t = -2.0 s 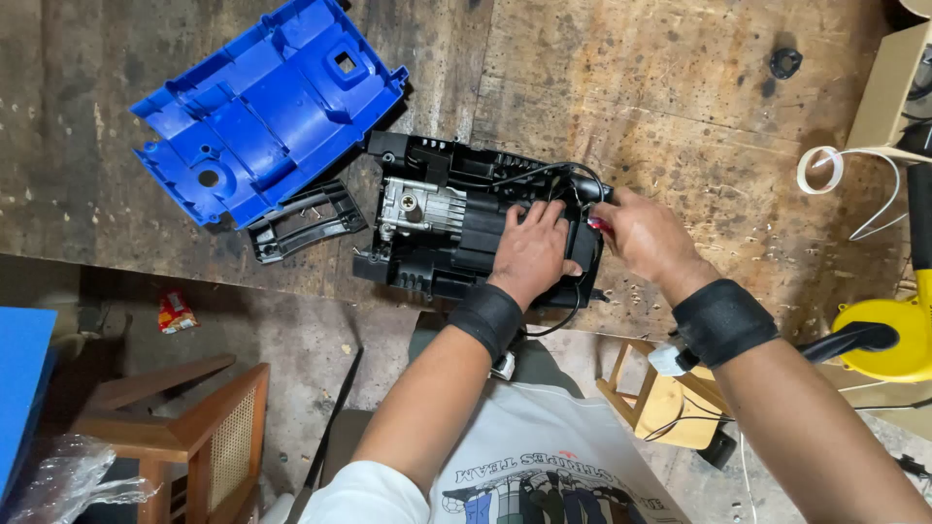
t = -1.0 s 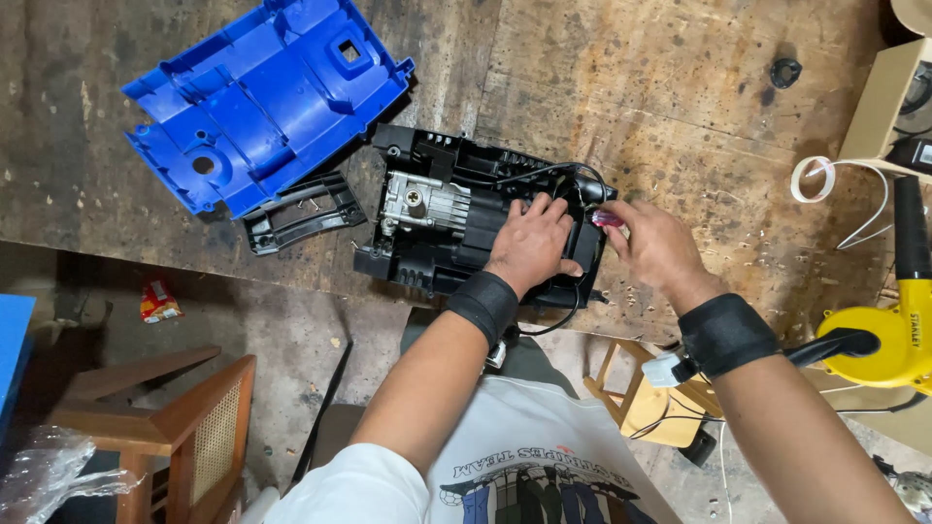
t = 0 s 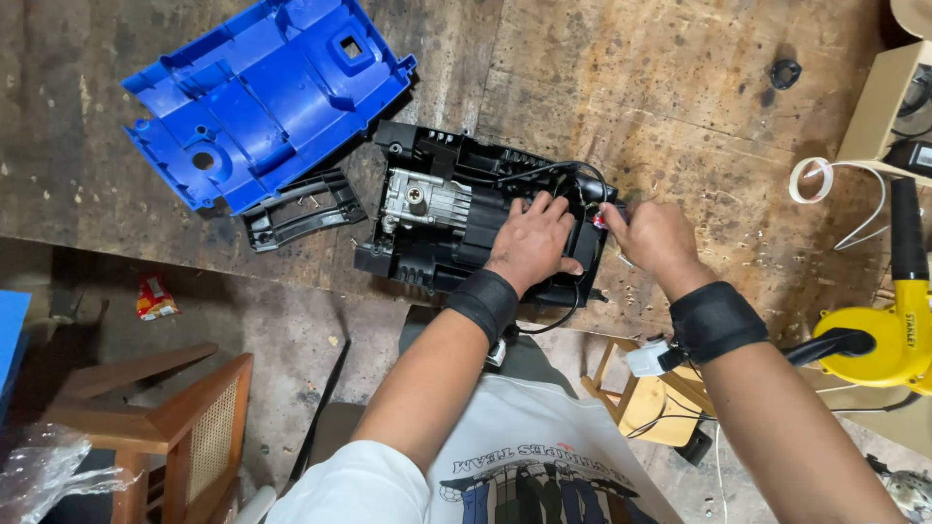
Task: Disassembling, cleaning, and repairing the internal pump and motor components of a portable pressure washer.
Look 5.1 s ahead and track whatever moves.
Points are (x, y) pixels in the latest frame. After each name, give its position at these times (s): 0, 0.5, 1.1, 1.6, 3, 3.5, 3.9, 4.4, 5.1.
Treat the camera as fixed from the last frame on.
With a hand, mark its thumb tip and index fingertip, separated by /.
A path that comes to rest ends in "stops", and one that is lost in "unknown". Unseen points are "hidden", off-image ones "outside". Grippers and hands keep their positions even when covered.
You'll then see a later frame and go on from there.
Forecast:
screwdriver with red and purple handle: (601, 220) (609, 217) (601, 216) (595, 216) (592, 278) stops
left hand: (576, 274)/(561, 228) (576, 273)/(561, 227) (576, 274)/(561, 225) (576, 271)/(560, 223) (570, 264)/(587, 209) stops
right hand: (603, 210)/(633, 229) (604, 228)/(612, 207) (606, 225)/(602, 207) (612, 226)/(593, 211) (585, 289)/(597, 270) stops

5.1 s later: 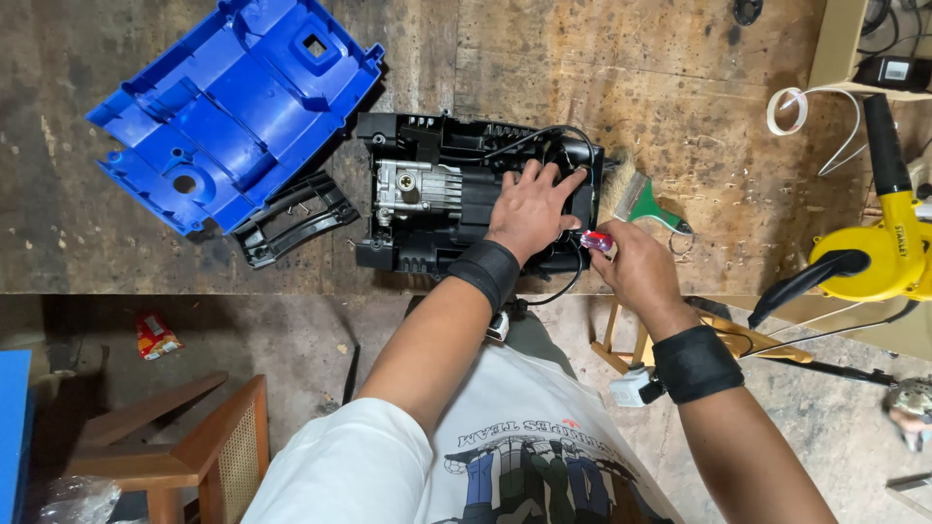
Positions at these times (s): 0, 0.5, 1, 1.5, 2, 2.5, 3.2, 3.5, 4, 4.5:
right hand: (592, 252)/(601, 232) (586, 253)/(587, 235) (589, 253)/(593, 229) (579, 235)/(604, 240) (587, 246)/(595, 229) (584, 244)/(591, 228) (581, 247)/(581, 232) (593, 230)/(616, 226) (586, 243)/(596, 223) (587, 237)/(612, 241)

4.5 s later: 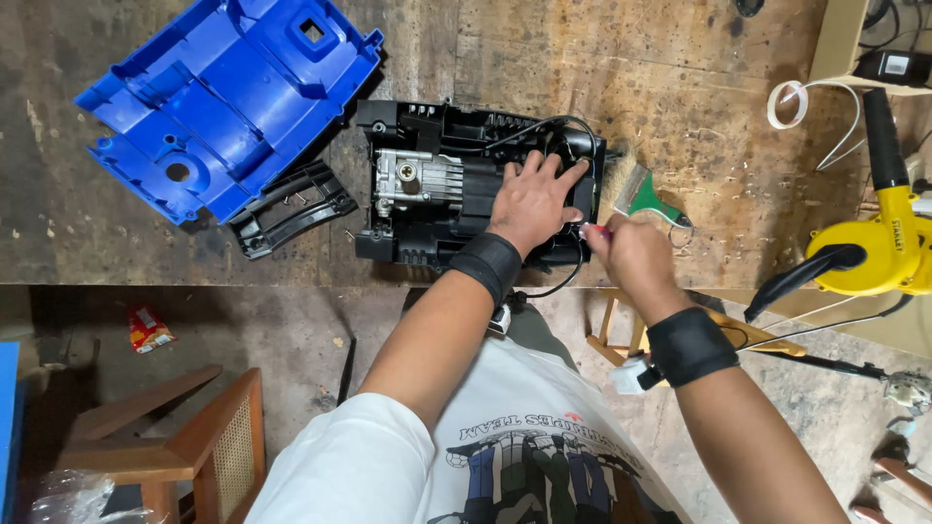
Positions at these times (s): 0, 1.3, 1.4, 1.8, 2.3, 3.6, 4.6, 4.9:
right hand: (586, 233)/(610, 237) (592, 225)/(616, 237) (600, 225)/(627, 232) (587, 241)/(597, 222) (575, 239)/(594, 228) (581, 230)/(605, 231) (572, 242)/(589, 226) (595, 231)/(612, 224)

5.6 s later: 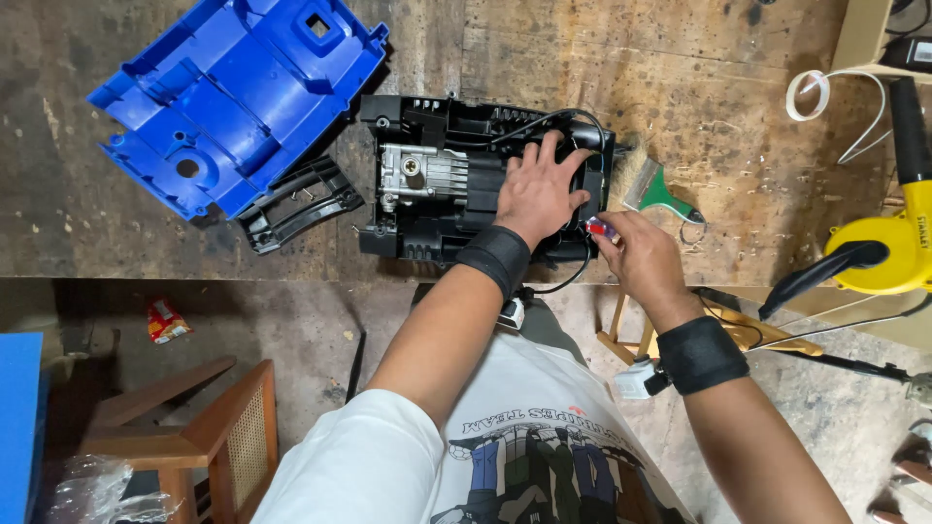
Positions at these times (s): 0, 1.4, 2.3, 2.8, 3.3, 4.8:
screwdriver with red and purple handle: (600, 229) (632, 194) (602, 164) (601, 159) (630, 183) (610, 218)
left hand: (584, 201)/(587, 151) (585, 199)/(571, 150) (586, 195)/(566, 158) (586, 197)/(566, 161) (583, 196)/(591, 139) (587, 190)/(595, 140)
right hand: (593, 239)/(600, 219) (625, 204)/(638, 182) (606, 173)/(601, 160) (589, 170)/(608, 159) (625, 195)/(634, 169) (598, 221)/(615, 213)

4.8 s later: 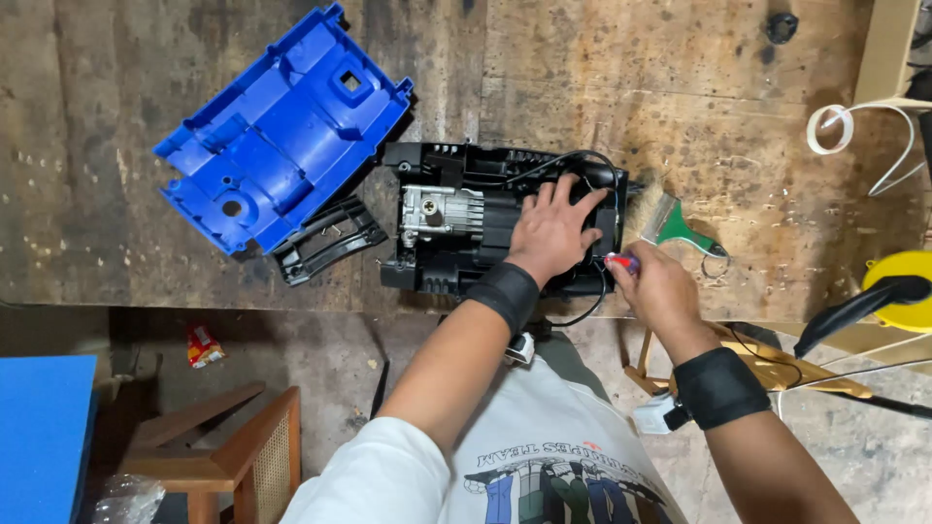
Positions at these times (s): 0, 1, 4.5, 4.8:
screwdriver with red and purple handle: (622, 262) (631, 274) hidden (690, 294)
left hand: (596, 237)/(603, 189) (439, 259)/(435, 237) outside (858, 410)/(874, 363)
right hand: (610, 266)/(627, 257) (624, 281)/(631, 264) (645, 290)/(648, 299) (690, 285)/(691, 279)

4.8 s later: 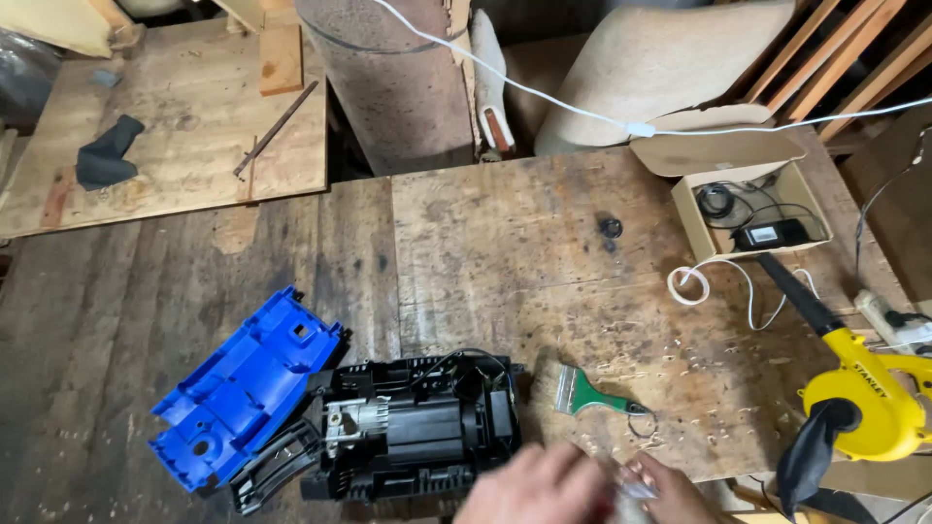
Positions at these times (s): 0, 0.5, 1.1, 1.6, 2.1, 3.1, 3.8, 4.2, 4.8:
screwdriver with red and purple handle: (635, 488) (531, 466) (513, 473) (513, 478) (498, 469) (492, 460) (486, 458) (509, 462) (496, 463)
left hand: (599, 511)/(597, 468) (506, 461)/(497, 435) (442, 455)/(446, 416) (453, 445)/(447, 414) (466, 435)/(450, 406) (471, 433)/(454, 418) stops
right hand: (628, 476)/(630, 471) (525, 483)/(531, 446) (502, 482)/(508, 454) (495, 470)/(508, 463) (494, 479)/(501, 454) (485, 464)/(506, 457) (488, 468)/(495, 455) (492, 462)/(517, 464) (489, 475)/(499, 455)

